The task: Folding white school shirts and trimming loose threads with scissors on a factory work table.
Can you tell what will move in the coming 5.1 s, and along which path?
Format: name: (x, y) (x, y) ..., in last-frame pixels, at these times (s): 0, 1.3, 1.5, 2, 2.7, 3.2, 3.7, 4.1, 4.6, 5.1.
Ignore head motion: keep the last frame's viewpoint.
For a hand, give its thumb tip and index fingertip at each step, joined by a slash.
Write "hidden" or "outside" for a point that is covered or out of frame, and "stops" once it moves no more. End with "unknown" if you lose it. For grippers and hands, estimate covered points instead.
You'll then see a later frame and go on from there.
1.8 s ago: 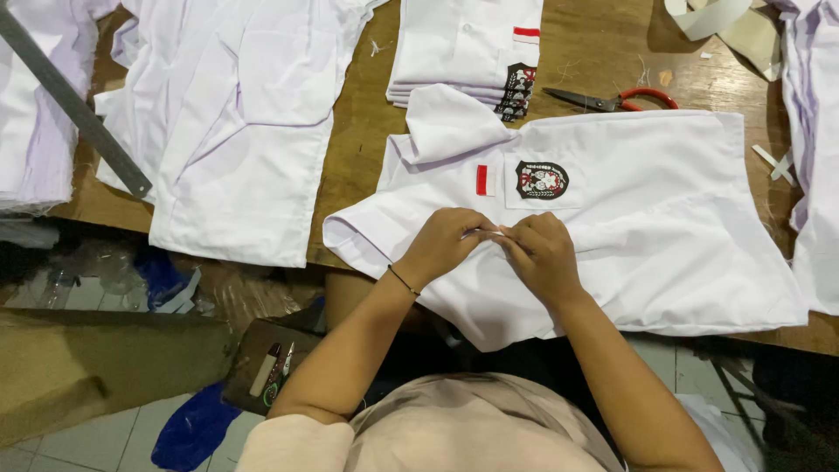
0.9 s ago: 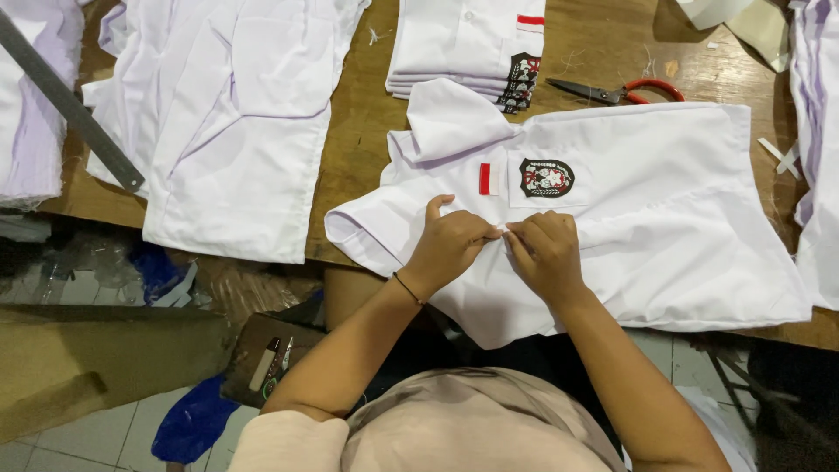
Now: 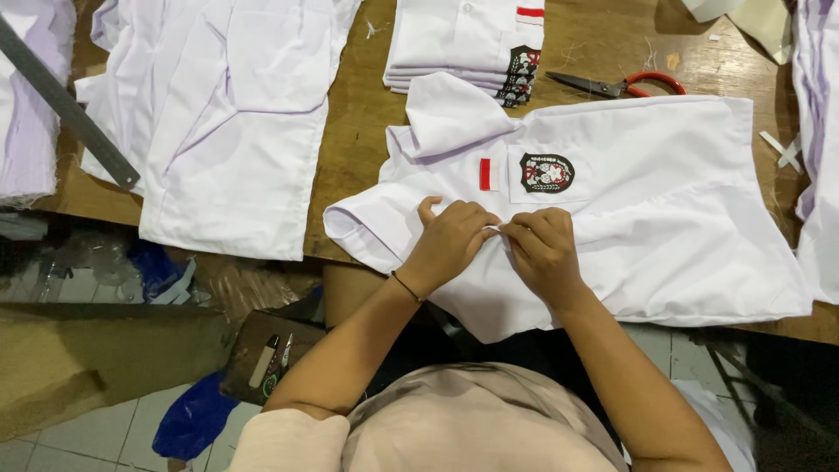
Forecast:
left hand: (493, 230)/(495, 223) (538, 242)/(556, 223) (543, 239)/(547, 232) (548, 229)/(544, 227) (551, 234)/(548, 232) (548, 235)/(546, 231) (550, 246)/(551, 237) (547, 246)/(547, 241) (540, 245)/(550, 220) (541, 244)/(547, 237)
right hand: (506, 228)/(503, 231) (574, 258)/(578, 250) (551, 261)/(558, 248) (551, 250)/(556, 241) (550, 253)/(557, 245) (551, 245)/(554, 243) (551, 243)/(559, 238) (550, 244)/(557, 239) (559, 241)/(562, 249) (555, 246)/(558, 251)

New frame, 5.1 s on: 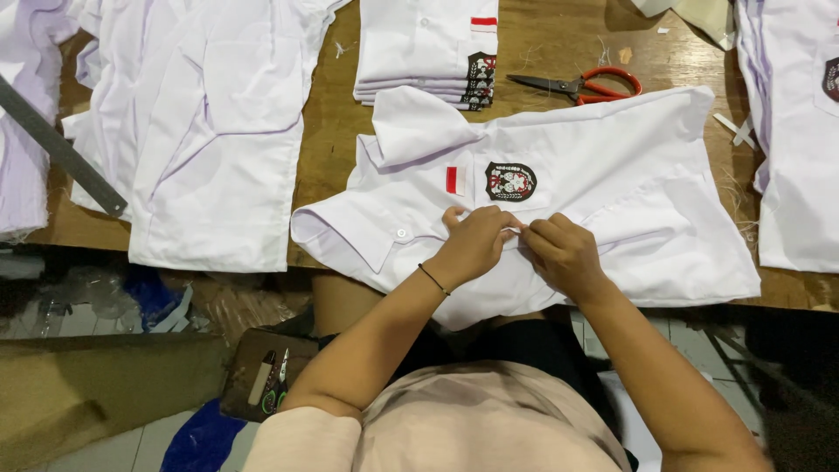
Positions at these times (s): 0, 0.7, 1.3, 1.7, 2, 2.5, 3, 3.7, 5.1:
white school shirt with badge: (534, 210) (532, 212) (554, 221) stops
left hand: (510, 235)/(516, 227) (503, 241)/(511, 225) (567, 239)/(575, 229) (586, 220)/(580, 218) (588, 226)/(589, 228) (588, 223)/(591, 224) (596, 234)/(598, 226) (595, 234)/(592, 232) (582, 221)/(587, 207)
right hand: (521, 233)/(525, 238) (531, 241)/(527, 218) (600, 269)/(605, 261) (584, 260)/(584, 255) (591, 256)/(589, 249) (594, 241)/(594, 240) (596, 240)/(595, 239) (598, 234)/(622, 212) (591, 225)/(593, 221)

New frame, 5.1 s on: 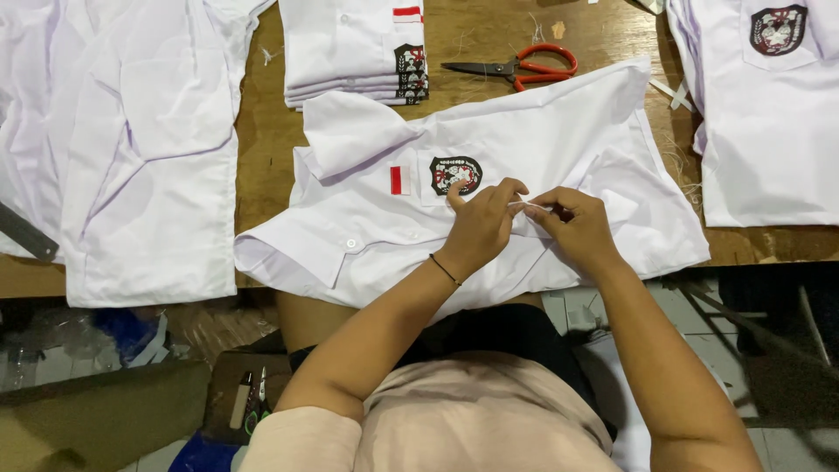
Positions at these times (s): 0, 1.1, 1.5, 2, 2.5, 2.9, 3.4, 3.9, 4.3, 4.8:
left hand: (521, 206)/(524, 192) (524, 216)/(522, 197) (524, 213)/(525, 204) (518, 215)/(517, 212) (519, 216)/(513, 219) (522, 220)/(521, 220) (523, 224)/(522, 218) (577, 213)/(579, 195) (556, 194)/(562, 198) (609, 196)/(600, 192)
right hand: (529, 210)/(531, 205) (530, 216)/(532, 204) (531, 213)/(533, 208) (534, 217)/(536, 215) (537, 214)/(536, 214) (537, 217)/(534, 219) (543, 223)/(567, 196) (613, 246)/(611, 228) (617, 243)/(620, 229) (614, 221)/(626, 220)

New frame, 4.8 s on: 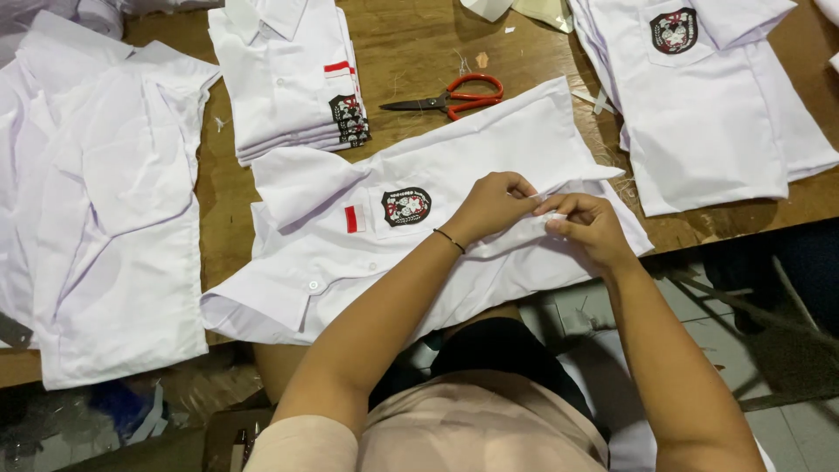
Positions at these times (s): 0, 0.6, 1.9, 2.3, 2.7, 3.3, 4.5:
left hand: (539, 202)/(533, 199) (527, 203)/(527, 210) (529, 215)/(529, 204) (523, 209)/(523, 202) (519, 207)/(521, 200) (514, 205)/(514, 203) (504, 219)/(512, 209)
right hand: (547, 225)/(557, 222) (539, 233)/(545, 223) (532, 220)/(541, 210) (525, 213)/(533, 182) (522, 209)/(528, 206) (519, 206)/(526, 207) (507, 211)/(512, 212)

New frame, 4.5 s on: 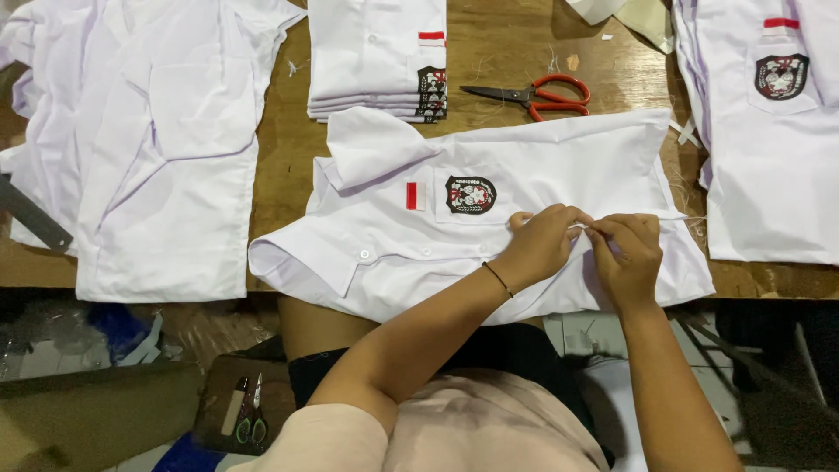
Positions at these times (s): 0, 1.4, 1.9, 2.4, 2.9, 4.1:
white school shirt with badge: (501, 227) (485, 232) (486, 217) (472, 147) (462, 158) (464, 163)
left hand: (578, 233)/(588, 224) (401, 159)/(389, 132) (320, 123)/(316, 122) (303, 22)/outside (331, 208)/(287, 174) (272, 196)/(297, 172)
right hand: (586, 226)/(591, 228) (658, 166)/(661, 174) (654, 96)/(665, 105) (655, 29)/(674, 13) (604, 158)/(618, 157) (650, 149)/(634, 137)

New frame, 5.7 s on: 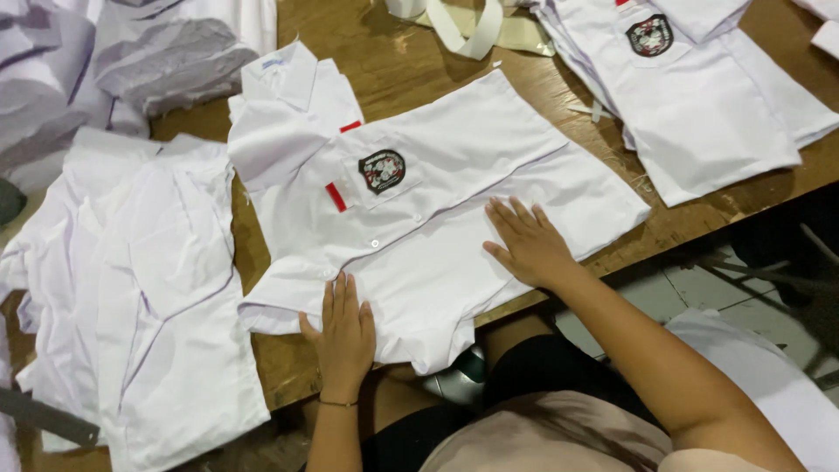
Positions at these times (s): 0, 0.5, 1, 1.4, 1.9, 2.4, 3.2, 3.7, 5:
white school shirt with badge: (426, 220) (439, 213) (444, 210) (446, 212) (435, 219) (407, 229) (388, 247) (370, 257) (414, 267)
left hand: (365, 306)/(352, 278) (377, 299)/(362, 271) (382, 297)/(369, 270) (368, 301)/(369, 269) (354, 323)/(359, 276) (335, 335)/(349, 304) (362, 395)/(368, 389) (253, 366)/(238, 353) (275, 314)/(260, 327)
right hand: (487, 246)/(489, 206) (532, 219)/(530, 179) (595, 203)/(595, 169) (577, 227)/(569, 190) (631, 207)/(639, 165) (571, 226)/(578, 197) (458, 342)/(441, 344) (402, 345)/(407, 340) (312, 270)/(292, 253)

